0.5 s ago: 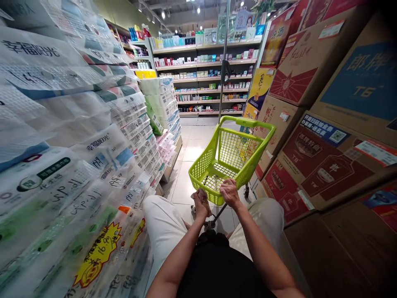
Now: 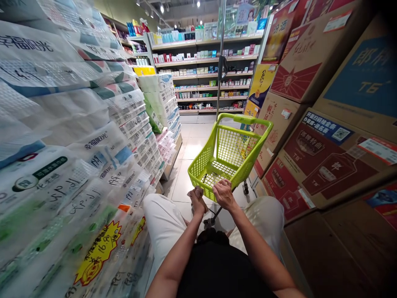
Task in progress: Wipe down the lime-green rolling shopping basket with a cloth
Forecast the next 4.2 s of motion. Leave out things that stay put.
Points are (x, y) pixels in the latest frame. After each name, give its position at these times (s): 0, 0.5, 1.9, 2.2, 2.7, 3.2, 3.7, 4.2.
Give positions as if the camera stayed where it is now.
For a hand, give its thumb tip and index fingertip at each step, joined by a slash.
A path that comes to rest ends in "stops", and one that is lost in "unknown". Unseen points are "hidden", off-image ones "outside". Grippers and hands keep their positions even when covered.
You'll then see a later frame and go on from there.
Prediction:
pinkish-grey cleaning cloth: (197, 194) hidden (195, 186) (195, 186) (195, 189) (194, 188) (194, 187) (194, 176)
right hand: (213, 187)/(213, 193) (217, 188)/(217, 194) (224, 183)/(226, 192) (225, 181)/(226, 191) (225, 182)/(227, 191) (226, 182)/(229, 191) (229, 180)/(232, 190) (228, 177)/(232, 187)

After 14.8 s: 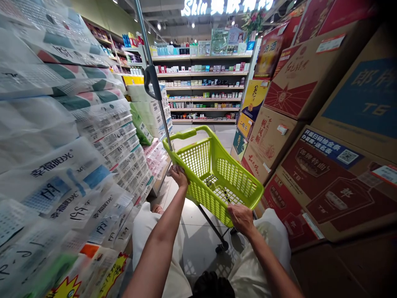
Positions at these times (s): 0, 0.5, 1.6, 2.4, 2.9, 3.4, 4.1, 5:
pinkish-grey cleaning cloth: (176, 171) (168, 164) (191, 177) (193, 176) (227, 193) (208, 185) (195, 182) (213, 194)
left hand: (177, 167)/(176, 166) (173, 160)/(169, 158) (195, 175)/(196, 174) (207, 180)/(206, 181) (233, 200)/(234, 194) (206, 185)/(209, 181) (193, 182)/(194, 175) (218, 199)/(222, 192)
right hand: (229, 207)/(231, 214) (233, 208)/(233, 215) (235, 210)/(244, 214) (240, 199)/(232, 194) (262, 204)/(244, 198) (246, 198)/(237, 200) (245, 201)/(236, 202) (262, 198)/(247, 200)

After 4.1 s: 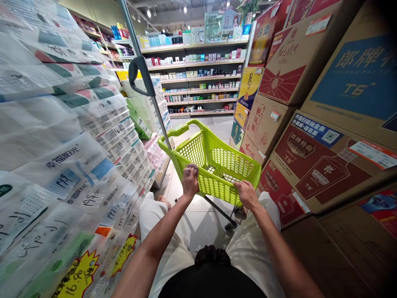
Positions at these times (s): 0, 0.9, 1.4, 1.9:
pinkish-grey cleaning cloth: (192, 171) (209, 181) (194, 174) (191, 185)
left hand: (191, 171)/(191, 165) (214, 185)/(218, 179) (196, 175)/(196, 170) (196, 180)/(195, 175)
right hand: (237, 184)/(230, 186) (253, 180)/(240, 184) (228, 179)/(229, 184) (235, 178)/(235, 184)

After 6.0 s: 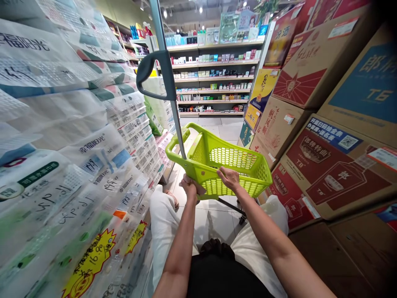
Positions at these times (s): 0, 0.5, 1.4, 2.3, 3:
lime-green rolling shopping basket: (220, 166) (218, 166) (214, 168) (217, 169) (212, 163)
pinkish-grey cleaning cloth: (194, 185) (194, 182) (191, 180) (162, 168) (177, 161)
left hand: (193, 179)/(188, 176) (189, 175)/(186, 171) (184, 174)/(180, 172) (169, 171)/(174, 163) (177, 169)/(183, 160)
right hand: (218, 171)/(219, 175) (222, 166)/(223, 173) (221, 169)/(222, 176) (212, 169)/(211, 175) (214, 158)/(214, 167)

